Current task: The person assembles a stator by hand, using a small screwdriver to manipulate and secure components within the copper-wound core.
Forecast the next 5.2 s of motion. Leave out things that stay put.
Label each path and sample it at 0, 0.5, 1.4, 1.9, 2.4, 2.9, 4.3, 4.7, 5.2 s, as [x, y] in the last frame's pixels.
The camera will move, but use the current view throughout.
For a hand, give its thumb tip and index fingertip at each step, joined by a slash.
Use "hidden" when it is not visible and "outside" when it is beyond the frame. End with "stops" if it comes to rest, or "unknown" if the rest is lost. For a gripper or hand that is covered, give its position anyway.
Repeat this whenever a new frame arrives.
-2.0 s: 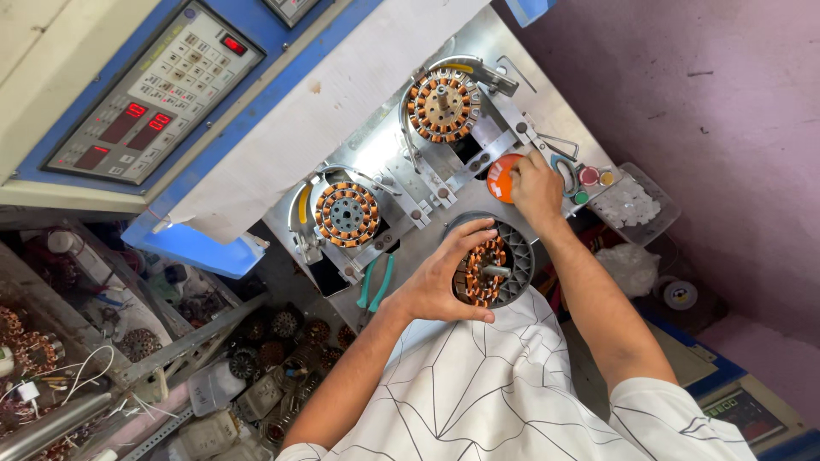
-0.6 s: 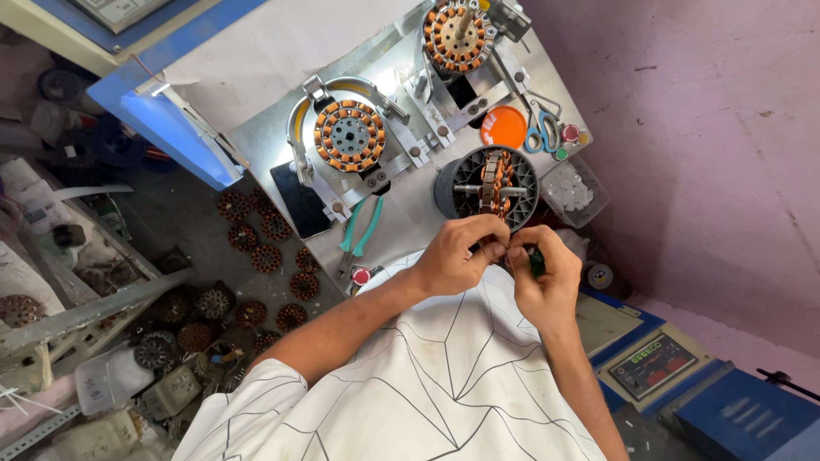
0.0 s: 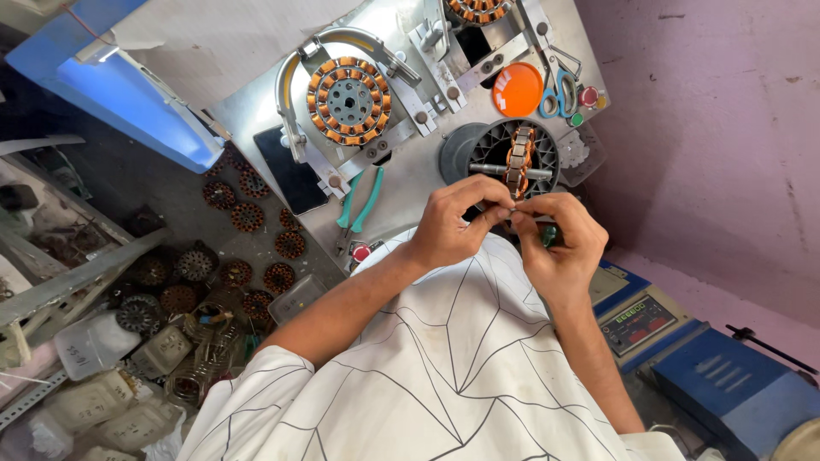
copper-wound stator with steel shaft: [519, 164] [521, 170] [513, 174] [513, 180] [514, 185] [519, 180] [523, 175] [519, 182] [530, 174]
green-handled screwdriver: [547, 234] [560, 210] [543, 199] [575, 184] [568, 178] [615, 193] [582, 190] [611, 186] [651, 188]
small white insulation piece: [514, 209] [534, 174] [530, 165] [525, 187] [513, 192] hidden hidden hidden hidden
left hand: [508, 208]/[510, 199] [511, 185]/[539, 154] [510, 182]/[531, 158] [503, 199]/[529, 151] [503, 201]/[530, 142] [524, 223]/[542, 121] [518, 188]/[545, 163] [520, 182]/[547, 165] [536, 170]/[559, 144]
right hand: [520, 211]/[526, 204] [535, 180]/[544, 178] [522, 185]/[528, 171] [528, 194]/[533, 178] [522, 191]/[531, 176] [633, 185]/[663, 174] [562, 187]/[614, 202] [581, 176]/[645, 182] [621, 185]/[690, 187]

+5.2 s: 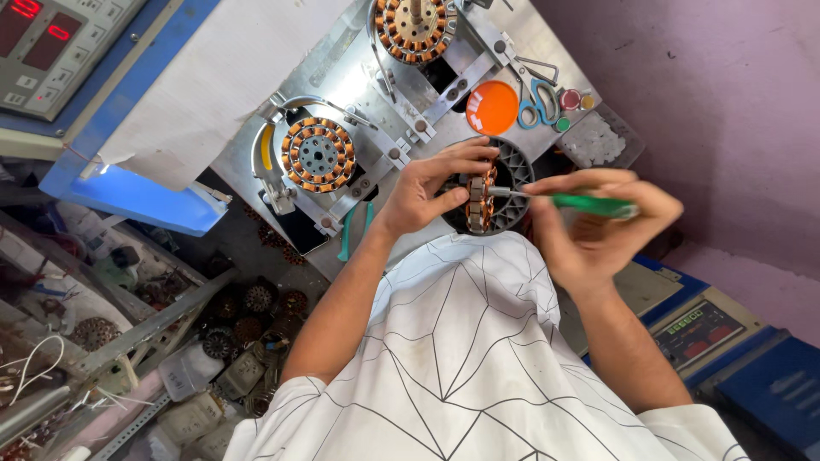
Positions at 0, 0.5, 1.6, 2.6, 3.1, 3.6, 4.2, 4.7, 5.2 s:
green-handled screwdriver: [570, 201] [496, 82] [539, 201] [518, 279] [508, 266] [514, 244] [506, 238] [529, 189] [539, 187]
small white insulation piece: hidden hidden [497, 181] [472, 270] [470, 238] [494, 206] stops
left hand: [469, 196]/[485, 166] [449, 171]/[431, 116] [478, 231]/[475, 192] [467, 276]/[470, 263] [460, 265]/[460, 253] outside [478, 200]/[496, 183] [480, 202]/[493, 185] [475, 219]/[489, 188]
right hand: [544, 201]/[606, 196] [484, 72]/[487, 71] [505, 190]/[520, 178] [480, 270]/[481, 263] [480, 244]/[488, 238] [496, 213]/[503, 213] [498, 211]/[499, 207] [502, 208]/[505, 194] [500, 208]/[502, 192]

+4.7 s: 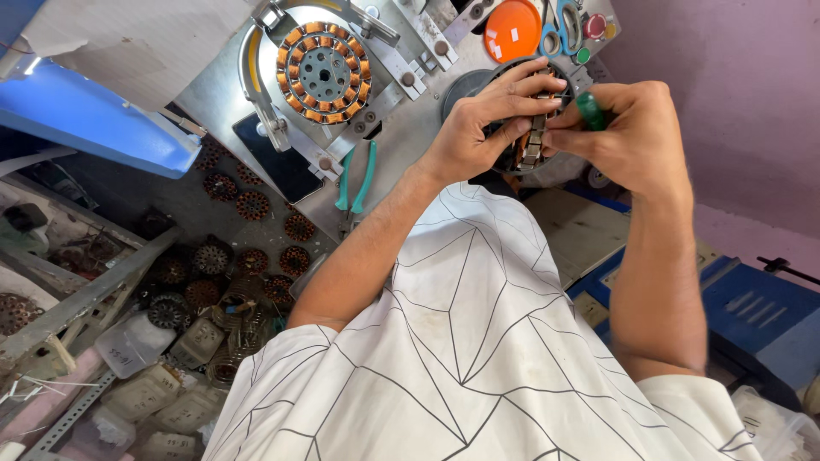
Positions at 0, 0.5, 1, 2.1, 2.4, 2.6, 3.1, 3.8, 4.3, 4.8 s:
copper-wound stator with steel shaft: [536, 131] [533, 134] [537, 123] [508, 128] [513, 124] [502, 130] [519, 115] [524, 125] [516, 139] [515, 145]
green-handled screwdriver: [591, 113] [600, 111] [584, 117] [565, 115] [568, 112] [561, 124] [621, 99] [643, 133] [585, 176] [624, 110]
left hand: [531, 128]/[557, 106] [524, 148]/[553, 108] [530, 154]/[555, 72] [524, 183]/[548, 88] [526, 174]/[557, 88] [519, 175]/[542, 94] [547, 163]/[571, 59] [529, 123]/[563, 81] [519, 143]/[541, 116] [513, 133]/[537, 112]
right hand: [555, 135]/[561, 119] [548, 137]/[555, 118] [567, 125]/[594, 74] [579, 99]/[579, 91] [577, 99]/[581, 87] [574, 114]/[589, 94] [607, 97]/[649, 78] [594, 136]/[700, 121] [556, 157]/[613, 189] [582, 107]/[666, 96]

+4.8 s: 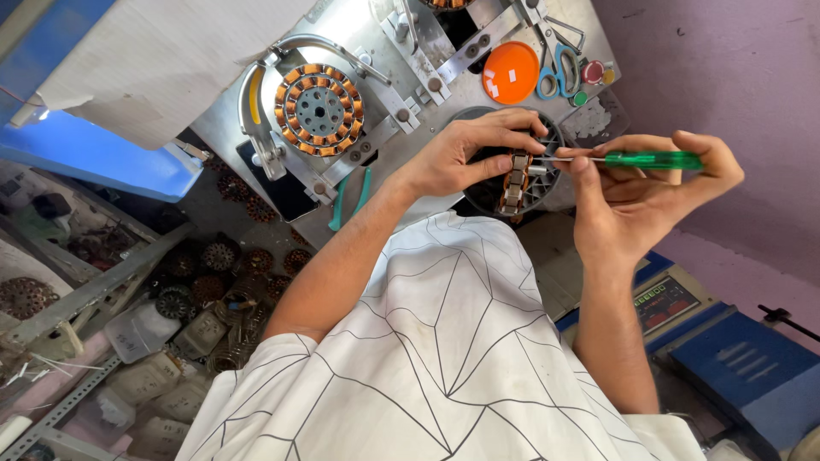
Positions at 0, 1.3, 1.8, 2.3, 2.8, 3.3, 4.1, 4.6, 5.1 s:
copper-wound stator with steel shaft: [518, 175] [501, 158] [501, 158] [501, 158] [501, 158] [501, 158] [514, 177] [520, 182] [522, 187]
green-handled screwdriver: [621, 159] hidden [570, 17] [627, 233] [563, 295] [563, 297] [556, 237] [559, 229] [559, 209]
small white insulation piece: hidden hidden [535, 13] [571, 202] [517, 268] [512, 260] [522, 188] [527, 182] [522, 176]
left hand: [513, 169]/[538, 150] outside [815, 316]/outside [574, 211]/[577, 193] [508, 262]/[514, 258] [503, 263]/[506, 252] [527, 202]/[522, 140] [500, 182]/[533, 158] [509, 181]/[530, 161]
right hand: [580, 151]/[662, 150] [504, 78]/[502, 70] [540, 16]/[548, 14] [568, 207]/[584, 195] [529, 266]/[534, 259] [515, 264]/[526, 255] [526, 194]/[534, 193] [529, 186]/[537, 185] [525, 190]/[529, 183]

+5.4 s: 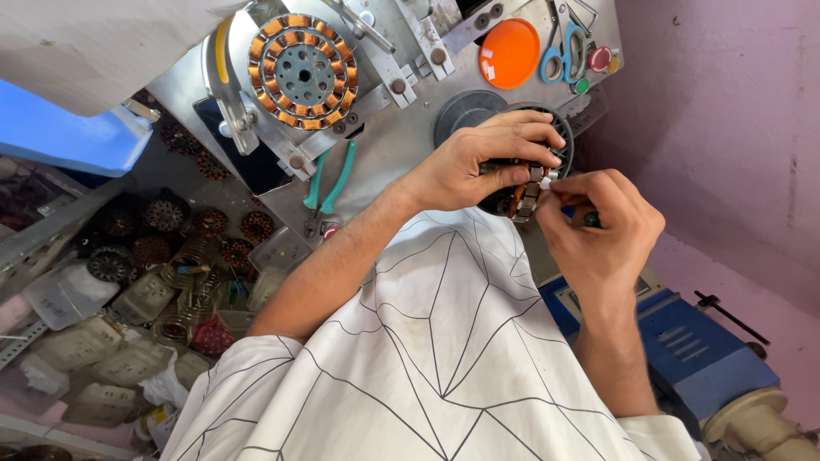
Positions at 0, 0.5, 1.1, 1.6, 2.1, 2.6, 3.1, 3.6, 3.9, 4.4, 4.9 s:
copper-wound stator with steel shaft: [532, 182] [528, 177] [527, 183] [526, 188] [531, 187] [523, 182] [509, 177] [508, 161] [511, 162] stops
green-handled screwdriver: [591, 219] [572, 240] [579, 224] [565, 211] [607, 188] [586, 191] [561, 174] [612, 224] [558, 246] [624, 219] [588, 251]
small white insulation piece: [546, 183] [545, 190] [541, 184] [537, 188] [543, 189] [527, 187] hidden hidden hidden hidden hidden
left hand: [530, 183]/[553, 164] [525, 194]/[548, 168] [526, 182]/[548, 166] [524, 188]/[547, 167] [518, 201]/[549, 164] [518, 196]/[548, 145] [516, 227]/[565, 140] [506, 201]/[549, 147] [503, 190]/[544, 147] [503, 188]/[546, 165] [512, 188]/[542, 164]
right hand: [549, 189]/[559, 189] [543, 195]/[556, 202] [544, 194]/[552, 189] [536, 202]/[544, 189] [548, 186]/[552, 173] [537, 187]/[550, 167] [588, 159]/[582, 152] [592, 213]/[655, 221] [560, 233]/[632, 204] [613, 207]/[693, 207] [572, 222]/[612, 273]

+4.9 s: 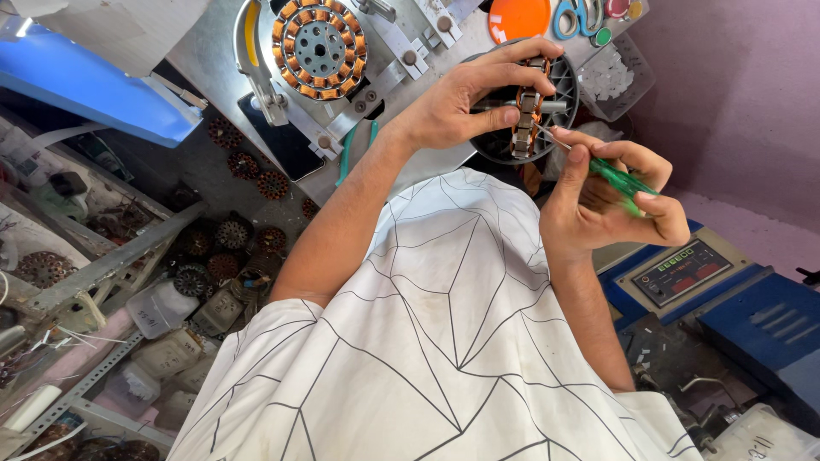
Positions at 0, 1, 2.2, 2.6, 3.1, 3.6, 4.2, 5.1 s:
copper-wound stator with steel shaft: [529, 109] [527, 117] [542, 108] [542, 108] [542, 108] [542, 108] [555, 116] [549, 120]
green-handled screwdriver: [602, 168] [615, 81] [561, 8] [571, 86] [587, 218] [580, 216] [593, 181] [590, 141]
small white insulation piece: hidden hidden [542, 0] [585, 113] [540, 197] [536, 179] [567, 126] [555, 123]
left hand: [521, 124]/[547, 93] [519, 121]/[545, 98] [516, 53]/[514, 30] [578, 117]/[585, 94] [534, 202]/[536, 189] [525, 175]/[529, 166] [545, 134]/[566, 98] [540, 127]/[557, 103]
right hand: [582, 142]/[630, 185] [582, 85]/[661, 64] [540, 6]/outside [583, 124]/[604, 112] [546, 196]/[554, 190] [543, 178]/[549, 175] [567, 132]/[579, 132] [562, 133]/[567, 127]

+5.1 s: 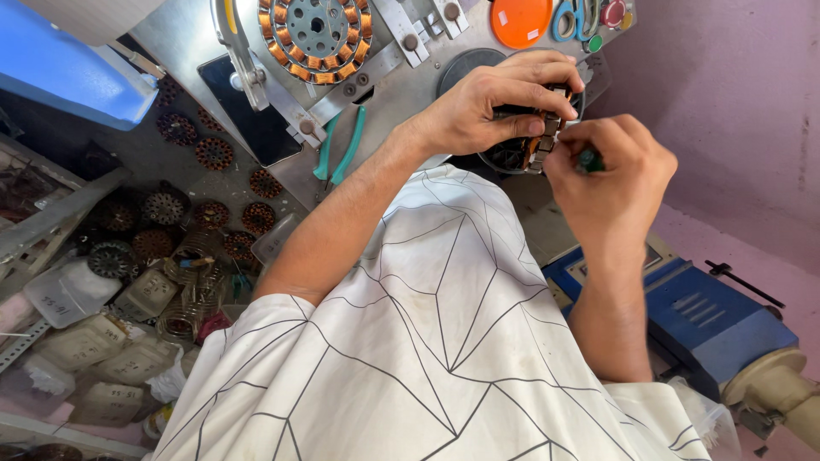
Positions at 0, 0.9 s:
copper-wound stator with steel shaft: [547, 131] [530, 141]
green-handled screwdriver: [588, 159] [600, 135]
small white insulation piece: [557, 137] [531, 144]
left hand: [543, 139]/[563, 119] [524, 158]/[557, 107]
right hand: [562, 147]/[569, 143] [541, 140]/[556, 126]

